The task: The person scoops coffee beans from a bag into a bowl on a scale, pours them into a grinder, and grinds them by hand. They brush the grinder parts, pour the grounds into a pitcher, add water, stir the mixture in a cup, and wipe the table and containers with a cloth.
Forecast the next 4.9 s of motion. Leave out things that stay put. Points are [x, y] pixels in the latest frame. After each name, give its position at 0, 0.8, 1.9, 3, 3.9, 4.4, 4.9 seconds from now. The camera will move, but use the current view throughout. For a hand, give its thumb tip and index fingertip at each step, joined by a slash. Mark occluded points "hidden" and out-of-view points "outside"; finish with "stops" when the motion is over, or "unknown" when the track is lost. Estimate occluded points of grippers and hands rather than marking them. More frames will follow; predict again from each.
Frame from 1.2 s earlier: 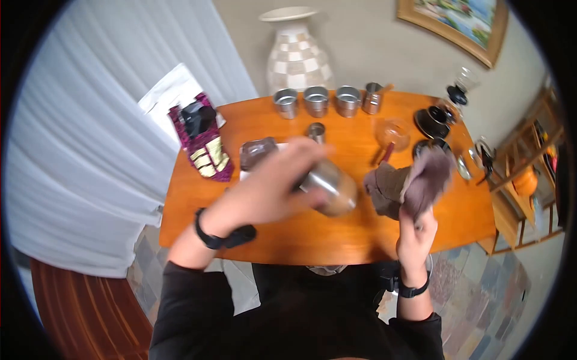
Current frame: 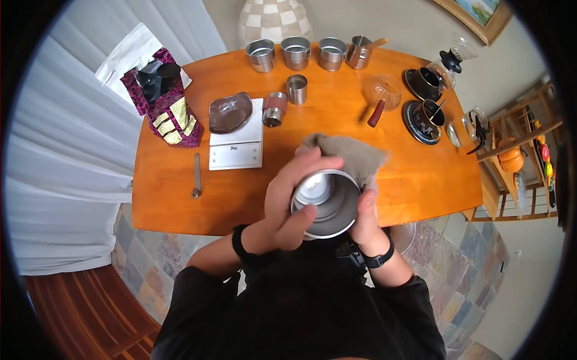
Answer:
stainless steel cup: [325, 203] [342, 188] [233, 66] [226, 64] stops
gray-brown cloth: [350, 155] [363, 157] [400, 221] [414, 180] [419, 179] stops
steel grinder body with brown grip: [274, 109] [274, 109] [274, 109] [279, 105] [286, 110] [266, 133] [250, 155]
small steel grinder catch cup: [297, 89] [297, 89] [297, 89] [297, 89] [298, 89] [299, 89] [340, 139]
left hand: [310, 199]/[311, 145] [350, 221]/[342, 144] [239, 62]/[224, 48] [283, 119]/[274, 97] [287, 128]/[287, 98] [273, 155]/[254, 99] [240, 158]/[256, 121]
right hand: [364, 197]/[340, 151] [373, 168]/[374, 147] [409, 233]/[408, 212] [421, 185]/[420, 158] [301, 98]/[310, 75] [288, 97]/[297, 83] [325, 158]/[334, 116]

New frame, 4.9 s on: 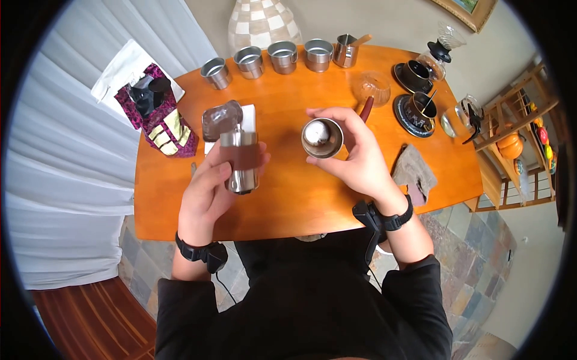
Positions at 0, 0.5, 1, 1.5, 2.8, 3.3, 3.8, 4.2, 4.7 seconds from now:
steel grinder body with brown grip: [240, 160] [270, 152] [280, 167] [286, 190] [307, 159] [313, 141] [289, 88] [281, 82] [276, 82]
small steel grinder catch cup: [322, 139] [321, 185] [330, 189] [334, 203] [324, 203] [298, 171] [272, 109] [265, 102] [263, 103]
left hand: [226, 164]/[243, 128] [270, 162]/[258, 118] [296, 188]/[275, 136] [270, 171]/[297, 161] [313, 188]/[318, 148] [302, 160]/[289, 131] [264, 146]/[267, 153] [277, 157]/[277, 166] [278, 157]/[275, 166]
right hand: [310, 158]/[316, 116] [309, 208]/[311, 169] [316, 208]/[320, 164] [316, 222]/[321, 179] [340, 179]/[305, 179] [289, 178]/[293, 139] [266, 109]/[273, 87] [259, 103]/[265, 81] [255, 103]/[264, 82]

